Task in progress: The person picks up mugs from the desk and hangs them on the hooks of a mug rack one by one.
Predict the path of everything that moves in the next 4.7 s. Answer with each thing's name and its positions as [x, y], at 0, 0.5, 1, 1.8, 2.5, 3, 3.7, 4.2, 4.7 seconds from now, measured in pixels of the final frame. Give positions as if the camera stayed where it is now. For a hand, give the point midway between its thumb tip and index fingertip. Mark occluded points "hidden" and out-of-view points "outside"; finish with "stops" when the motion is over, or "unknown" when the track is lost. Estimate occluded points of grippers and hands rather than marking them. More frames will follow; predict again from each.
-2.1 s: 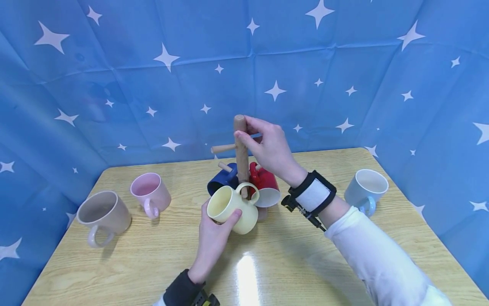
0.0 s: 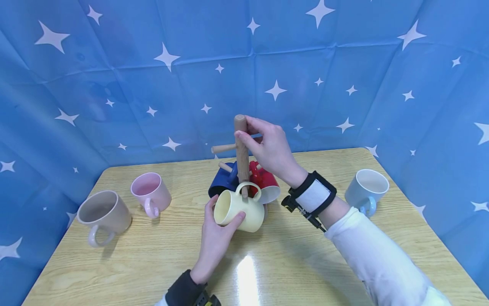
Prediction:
left hand: [229, 203] [229, 202] [229, 202] [217, 192] [218, 177] [220, 183] stops

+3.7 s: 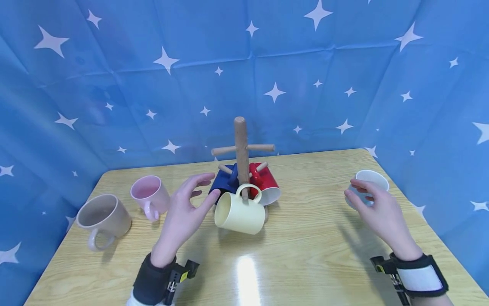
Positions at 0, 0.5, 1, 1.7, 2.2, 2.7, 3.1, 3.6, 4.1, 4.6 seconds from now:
light blue mug: [371, 183] [371, 183] [367, 192] [366, 191] [351, 187] [340, 186] [336, 184] [331, 186] [323, 185] [306, 187]
left hand: [217, 183] [217, 184] [219, 185] [219, 185] [224, 186] [223, 186] [223, 186] [230, 189] [234, 188] [247, 188]
right hand: [346, 186] [367, 197] [369, 203] [362, 209] [351, 204] [338, 202] [339, 194] [344, 187] [350, 185] [338, 184]

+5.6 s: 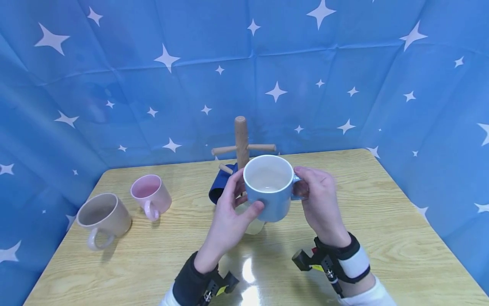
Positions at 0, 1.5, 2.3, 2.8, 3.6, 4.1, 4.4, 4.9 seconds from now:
light blue mug: [269, 189] [250, 198] [245, 198] [230, 192] [210, 185] [199, 180] [195, 179] [193, 177]
left hand: [256, 181] [253, 185] [251, 184] [235, 179] [213, 172] [199, 167] [191, 165] [183, 164]
right hand: [300, 179] [281, 190] [273, 188] [273, 164] [244, 124] [236, 124] stops

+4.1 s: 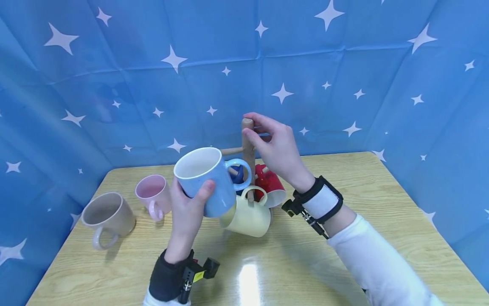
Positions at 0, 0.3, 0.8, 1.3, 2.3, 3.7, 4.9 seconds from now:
light blue mug: [206, 181] [201, 180] [199, 178] [204, 177] [209, 176] [224, 175] [225, 173]
left hand: [205, 168] [198, 166] [189, 165] [192, 162] [193, 160] [210, 163] [218, 167]

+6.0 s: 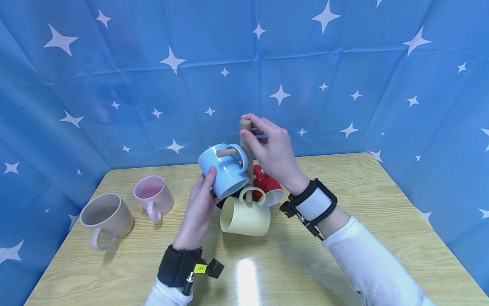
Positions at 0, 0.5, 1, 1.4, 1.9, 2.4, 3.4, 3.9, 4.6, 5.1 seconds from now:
left hand: [215, 167] [214, 166] [213, 165] [212, 165] [209, 165] [201, 165] [180, 179] [171, 188] [152, 197] [151, 203]
right hand: [242, 126] [242, 127] [241, 126] [241, 126] [251, 128] [270, 142] [287, 171] stops

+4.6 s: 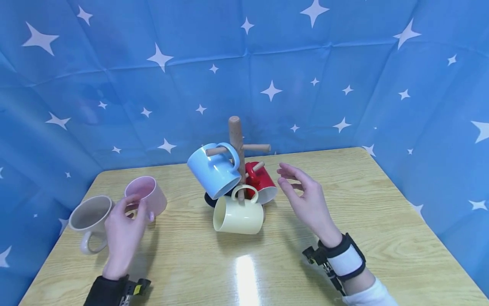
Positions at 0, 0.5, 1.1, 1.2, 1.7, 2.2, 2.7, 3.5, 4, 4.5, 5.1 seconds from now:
pink mug: [146, 196] [146, 196] [147, 197] [147, 197] [147, 196] [151, 197] [153, 203] [155, 196] [164, 192] [187, 197] [214, 207]
left hand: [142, 198] [142, 204] [147, 208] [149, 209] [151, 209] [142, 207] [134, 209] [126, 206] [128, 204] [144, 207] [167, 207]
right hand: [278, 172] [279, 172] [280, 172] [280, 172] [279, 172] [280, 172] [281, 172] [278, 174] [274, 175] [269, 176] [263, 182]

